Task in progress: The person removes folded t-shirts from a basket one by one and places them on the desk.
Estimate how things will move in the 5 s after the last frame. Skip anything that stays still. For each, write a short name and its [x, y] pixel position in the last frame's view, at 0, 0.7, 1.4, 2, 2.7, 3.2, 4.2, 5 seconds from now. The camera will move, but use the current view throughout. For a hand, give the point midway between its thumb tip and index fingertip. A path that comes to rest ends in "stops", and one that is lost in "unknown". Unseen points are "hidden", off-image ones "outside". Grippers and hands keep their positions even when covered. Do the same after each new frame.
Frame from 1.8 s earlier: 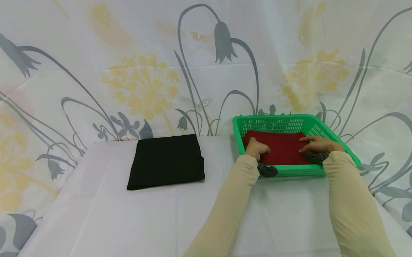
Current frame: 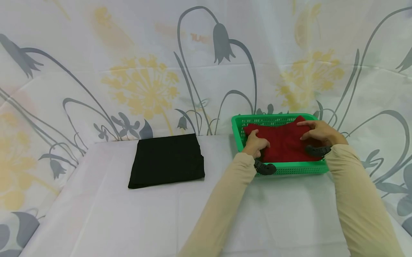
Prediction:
folded red t-shirt: [283, 143] [285, 138] [288, 136] [288, 133] [286, 131] [281, 133] [269, 139] [242, 150]
left hand: [265, 136] [265, 129] [264, 126] [264, 122] [257, 117] [252, 117] [236, 123] [210, 135]
right hand: [299, 131] [303, 125] [305, 120] [308, 116] [308, 114] [305, 117] [298, 123] [274, 135]

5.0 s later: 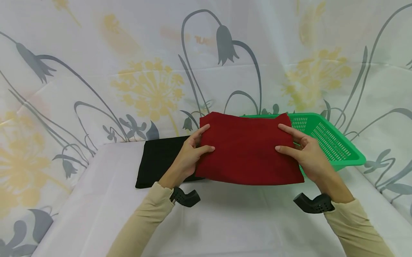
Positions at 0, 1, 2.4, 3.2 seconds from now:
folded red t-shirt: [247, 150] [216, 177] [172, 205] [172, 214]
left hand: [214, 135] [183, 163] [143, 189] [141, 199]
right hand: [278, 135] [246, 161] [204, 187] [204, 196]

